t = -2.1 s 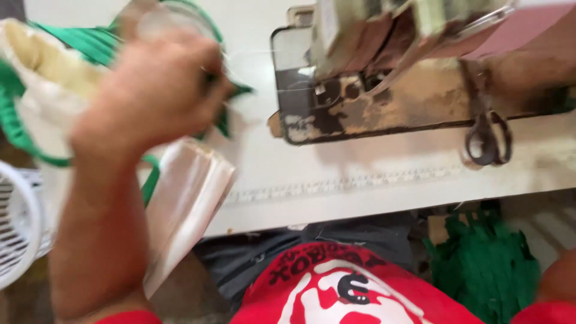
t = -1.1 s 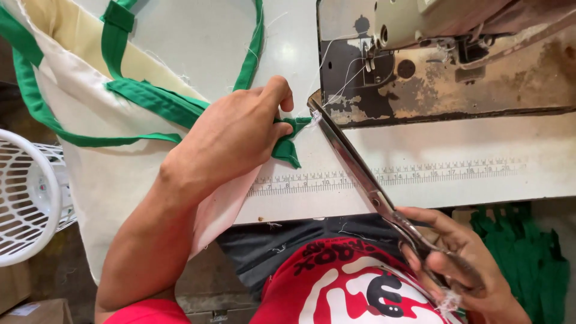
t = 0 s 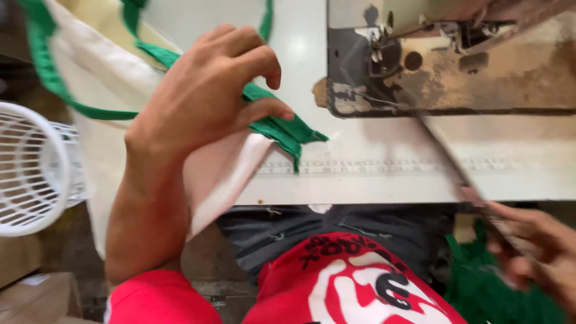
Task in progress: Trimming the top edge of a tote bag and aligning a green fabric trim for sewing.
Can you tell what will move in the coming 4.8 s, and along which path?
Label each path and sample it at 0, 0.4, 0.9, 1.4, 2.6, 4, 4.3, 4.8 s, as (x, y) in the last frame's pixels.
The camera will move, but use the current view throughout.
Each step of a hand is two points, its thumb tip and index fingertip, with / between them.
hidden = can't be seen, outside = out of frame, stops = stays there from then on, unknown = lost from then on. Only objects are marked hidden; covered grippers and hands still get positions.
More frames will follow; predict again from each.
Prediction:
large metal scissors: (473, 198) hidden hidden hidden hidden hidden hidden outside
cream tote bag with green handles: (121, 144) (121, 144) (169, 163) (211, 158) (192, 184) (230, 174) (225, 181) (192, 144)
green fabric zipper trim: (248, 99) (321, 147) (330, 160) hidden outside stops
left hand: (300, 132)/(276, 89) (378, 238)/(383, 178) (159, 69)/(88, 7) (316, 141)/(282, 79) (252, 173)/(229, 164) (216, 97)/(221, 101) (256, 134)/(237, 94) (224, 97)/(227, 49)

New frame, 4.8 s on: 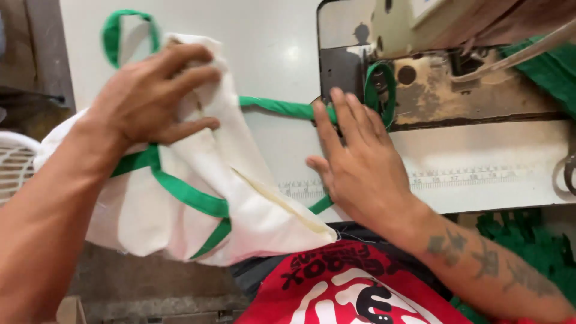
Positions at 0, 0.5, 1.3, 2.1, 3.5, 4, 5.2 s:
cream tote bag with green handles: (184, 176) (211, 174) (249, 165) (269, 159) (259, 157) (263, 162) (271, 163)
left hand: (216, 121)/(216, 74) (248, 118)/(261, 71) (288, 104)/(292, 54) (318, 90)/(333, 76) (322, 125)/(329, 77) (327, 133)/(348, 77) (363, 66)/(363, 69)
right hand: (303, 156)/(310, 105) (380, 115)/(372, 99) (387, 95)/(414, 68) (370, 143)/(336, 113) (366, 177)/(326, 159) (342, 181)/(338, 168) (389, 169)/(393, 141)

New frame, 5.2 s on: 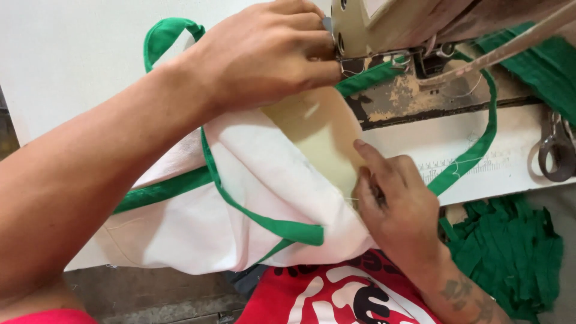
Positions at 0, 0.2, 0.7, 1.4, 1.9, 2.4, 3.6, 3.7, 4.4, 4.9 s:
cream tote bag with green handles: (239, 180) (240, 179) (238, 177) (238, 173) (233, 170) (230, 181) (220, 190) (222, 181) (235, 154) (248, 154)
left hand: (325, 68)/(326, 72) (320, 68)/(317, 80) (312, 80)/(314, 84) (315, 80)/(325, 69) (290, 88)/(313, 86) (280, 86)/(280, 99) (297, 149)/(274, 98) (298, 145)/(277, 93) (338, 112)/(329, 18) (330, 107)/(315, 10)
right hand: (364, 173)/(365, 145) (365, 178)/(359, 147) (349, 186)/(340, 154) (338, 169)/(358, 164) (349, 184)/(334, 175) (336, 199)/(320, 180) (309, 177)/(301, 132) (304, 183)/(290, 125) (342, 150)/(346, 83) (377, 137)/(393, 73)

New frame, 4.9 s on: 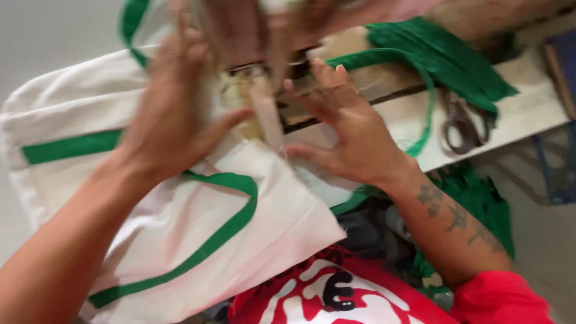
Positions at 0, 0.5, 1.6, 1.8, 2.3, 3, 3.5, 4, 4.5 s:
cream tote bag with green handles: (171, 180) (163, 218) (152, 229) (160, 216) (164, 196) (157, 187) (154, 182) (151, 182) (151, 178)
green fabric zipper trim: (441, 63) (398, 36) (272, 202) (262, 189) (265, 172) (261, 169) (261, 163) (258, 163) (257, 159)
left hand: (247, 124)/(210, 40) (275, 275)/(274, 235) (247, 156)/(202, 185) (219, 133)/(193, 119) (243, 145)/(236, 112) (252, 144)/(240, 116) (261, 140)/(243, 90) (256, 132)/(241, 87) (262, 133)/(240, 90)
right hand: (300, 144)/(297, 86) (469, 68)/(464, 53) (295, 212)/(265, 203) (266, 175)/(242, 161) (290, 176)/(294, 157) (284, 135)/(294, 137) (285, 141)/(293, 144) (273, 151)/(290, 148) (267, 127)/(262, 101)

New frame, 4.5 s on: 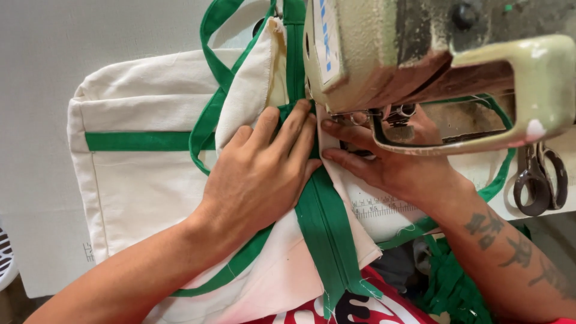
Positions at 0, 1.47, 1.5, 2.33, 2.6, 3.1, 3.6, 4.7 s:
cream tote bag with green handles: (203, 184) (199, 187) (197, 186) (197, 194) (198, 189) (201, 187) (206, 192) (209, 201)
left hand: (323, 156)/(311, 108) (314, 157)/(315, 124) (314, 158)/(316, 125) (308, 166)/(312, 131) (309, 163)/(312, 129) (310, 163)/(314, 130) (315, 168)/(322, 132) (316, 184)/(317, 141)
right hand: (325, 147)/(328, 121) (325, 147)/(322, 122) (325, 147)/(323, 123) (345, 82)/(335, 59) (490, 79)/(504, 75) unknown

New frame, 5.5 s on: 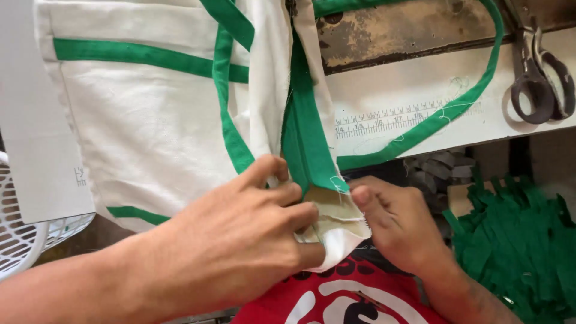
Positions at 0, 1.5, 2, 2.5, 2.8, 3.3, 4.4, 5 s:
cream tote bag with green handles: (193, 121) (189, 133) (195, 125) (194, 118) (193, 118) (188, 115) (188, 108) (186, 104)
green fabric zipper trim: (306, 126) (293, 120) (297, 106) (295, 103) (290, 103) (292, 95) (290, 89) (289, 85)
left hand: (302, 263)/(306, 253) (286, 195)/(311, 161) (294, 156)/(287, 142) (321, 139)/(302, 122) (309, 155)/(309, 113) (311, 150)/(302, 98) (302, 124)/(296, 73) (302, 127)/(296, 76)
right hand: (355, 190)/(341, 200) (342, 198)/(334, 206) (347, 207)/(353, 217) (335, 202)/(347, 218) (318, 206)/(337, 219) (328, 221)/(349, 218) (313, 138)/(301, 63) (312, 139)/(299, 72)

